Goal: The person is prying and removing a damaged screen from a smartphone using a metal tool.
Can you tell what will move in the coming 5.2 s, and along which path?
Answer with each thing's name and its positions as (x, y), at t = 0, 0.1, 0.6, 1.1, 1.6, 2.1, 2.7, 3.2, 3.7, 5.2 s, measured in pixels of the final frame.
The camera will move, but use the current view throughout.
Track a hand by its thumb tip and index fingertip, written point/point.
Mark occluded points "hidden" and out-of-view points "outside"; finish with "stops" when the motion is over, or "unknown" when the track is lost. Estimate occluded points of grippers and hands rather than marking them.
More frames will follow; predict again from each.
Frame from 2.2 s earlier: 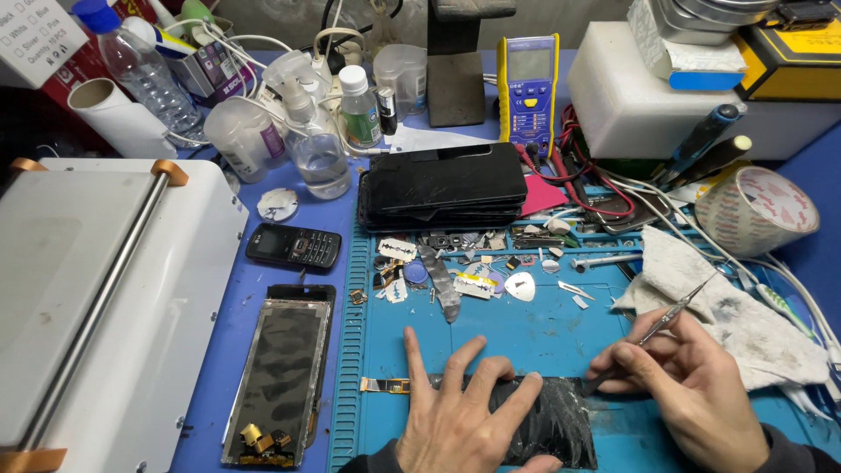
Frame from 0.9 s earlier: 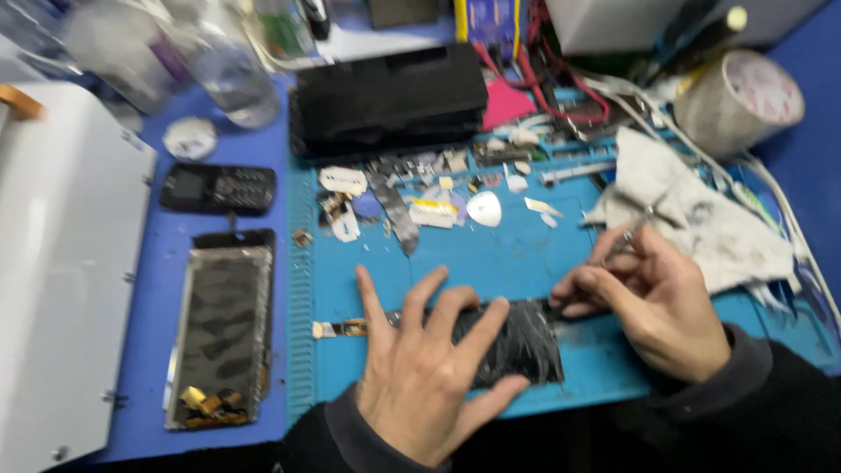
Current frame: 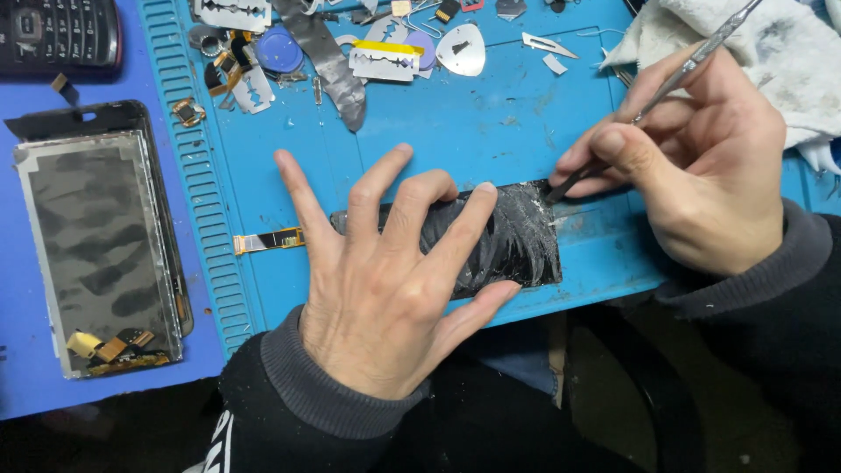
right hand: (601, 135)/(637, 105) (597, 139)/(630, 108) (593, 143)/(630, 112) (592, 145)/(629, 115) (591, 146)/(630, 112) (598, 142)/(636, 112) (593, 147)/(629, 115) (599, 144)/(636, 114) (609, 130)/(641, 105) (593, 162)/(599, 148)

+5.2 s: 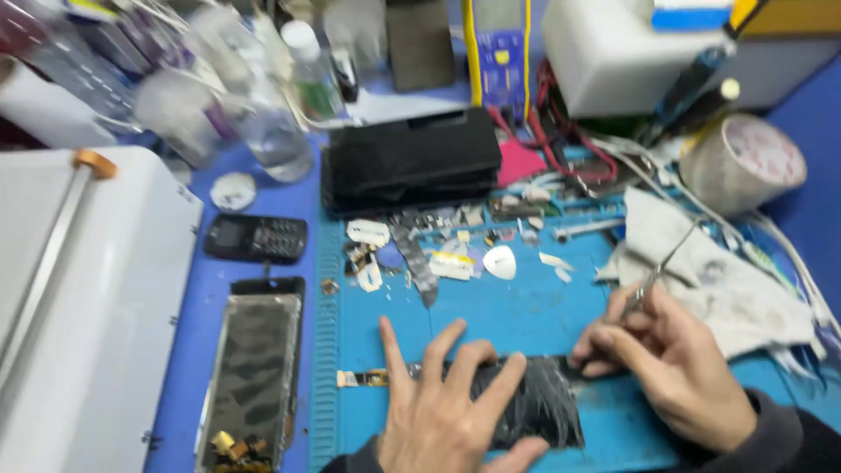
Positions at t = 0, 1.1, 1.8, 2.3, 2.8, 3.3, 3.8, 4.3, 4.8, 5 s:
metal scraping tool: (637, 297) (633, 297) (624, 294) stops
damaged black phone screen with ribbon cable: (502, 403) (498, 405) (506, 381) stops
left hand: (540, 446)/(523, 362) (548, 443)/(519, 359) (549, 426)/(531, 345) stops
right hand: (605, 338)/(609, 328) (605, 332)/(605, 318) (603, 308)/(625, 282) (598, 315)/(616, 291) (597, 311)/(615, 289) (598, 306)/(618, 286) (599, 315)/(618, 295) (598, 319)/(617, 297) (595, 316)/(613, 295) (601, 312)/(622, 296)

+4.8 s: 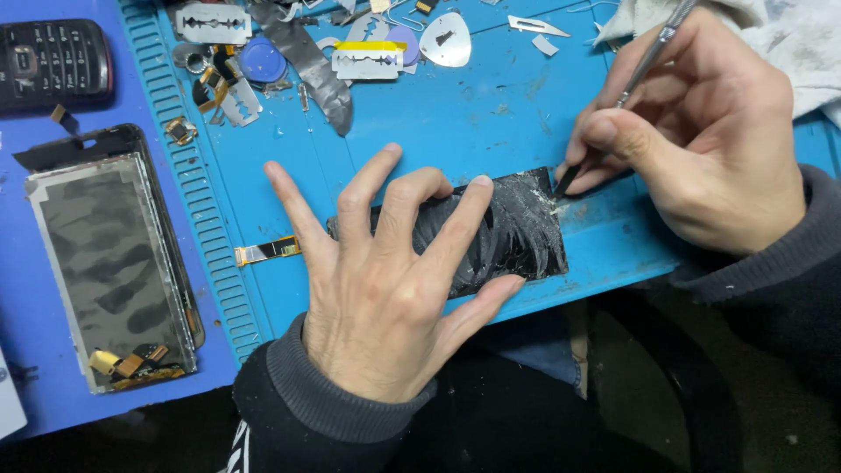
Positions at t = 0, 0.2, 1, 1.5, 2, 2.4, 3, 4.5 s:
metal scraping tool: (632, 83) (640, 80) (642, 83) (637, 92) (642, 90) stops

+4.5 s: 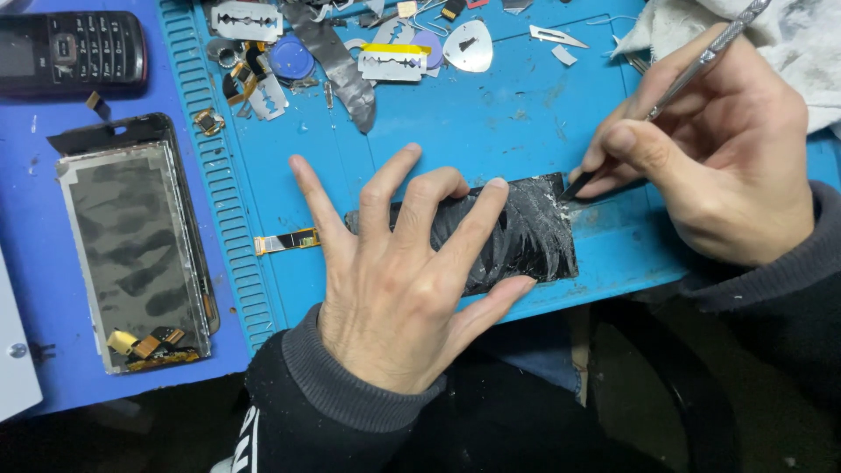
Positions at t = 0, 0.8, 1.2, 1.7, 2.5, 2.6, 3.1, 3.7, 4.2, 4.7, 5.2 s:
metal scraping tool: (666, 99) (664, 100) (658, 101) (661, 98) (654, 103) (666, 95) (667, 99) (681, 92) (678, 44) (620, 44) (623, 53)
damaged black phone screen with ribbon cable: (473, 236) (471, 237) (471, 238) (471, 238) (472, 237) (471, 238) (472, 238) (433, 199) (432, 204) (425, 187) (426, 188)
left hand: (529, 289)/(503, 187) (527, 289)/(500, 187) (528, 289)/(501, 188) (527, 288)/(501, 188) (527, 286)/(501, 188) (527, 288)/(501, 191) (527, 287)/(501, 186) (498, 235)/(460, 144) (496, 245)/(463, 150) (502, 231)/(460, 135) (498, 238)/(461, 130)
right hand: (610, 134)/(645, 96) (607, 139)/(641, 104) (605, 138)/(638, 100) (607, 132)/(639, 99) (604, 147)/(630, 113) (612, 130)/(647, 99) (617, 122)/(645, 94) (634, 109)/(663, 80) (616, 85)/(642, 53) (585, 61)/(615, 35) (582, 78)/(611, 50)

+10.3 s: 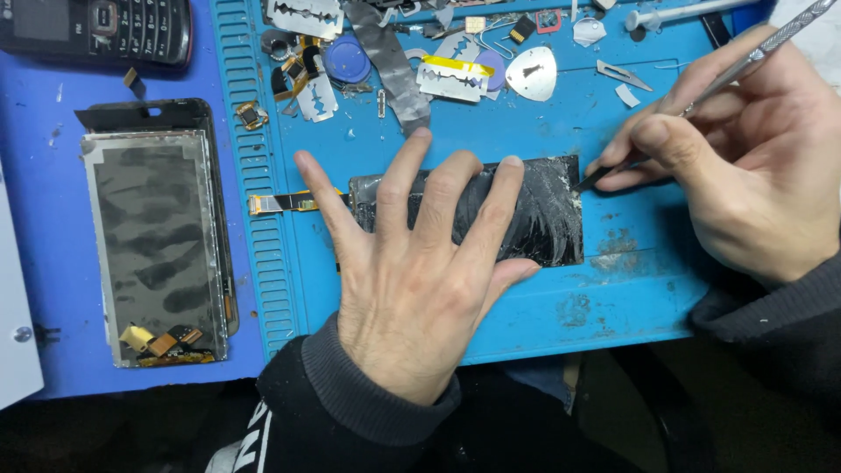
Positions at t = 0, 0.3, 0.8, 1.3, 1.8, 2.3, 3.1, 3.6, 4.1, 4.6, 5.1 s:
metal scraping tool: (703, 97) (706, 96) (700, 103) (711, 97) (710, 98) (712, 96) stops
right hand: (649, 121)/(685, 92) (647, 123)/(685, 95) (636, 134)/(673, 106) (652, 122)/(690, 98) (642, 133)/(680, 106) (641, 132)/(683, 101) (658, 121)/(693, 98) (646, 133)/(680, 103) (644, 129)/(683, 104) (658, 120)/(693, 102) (645, 134)/(679, 104)

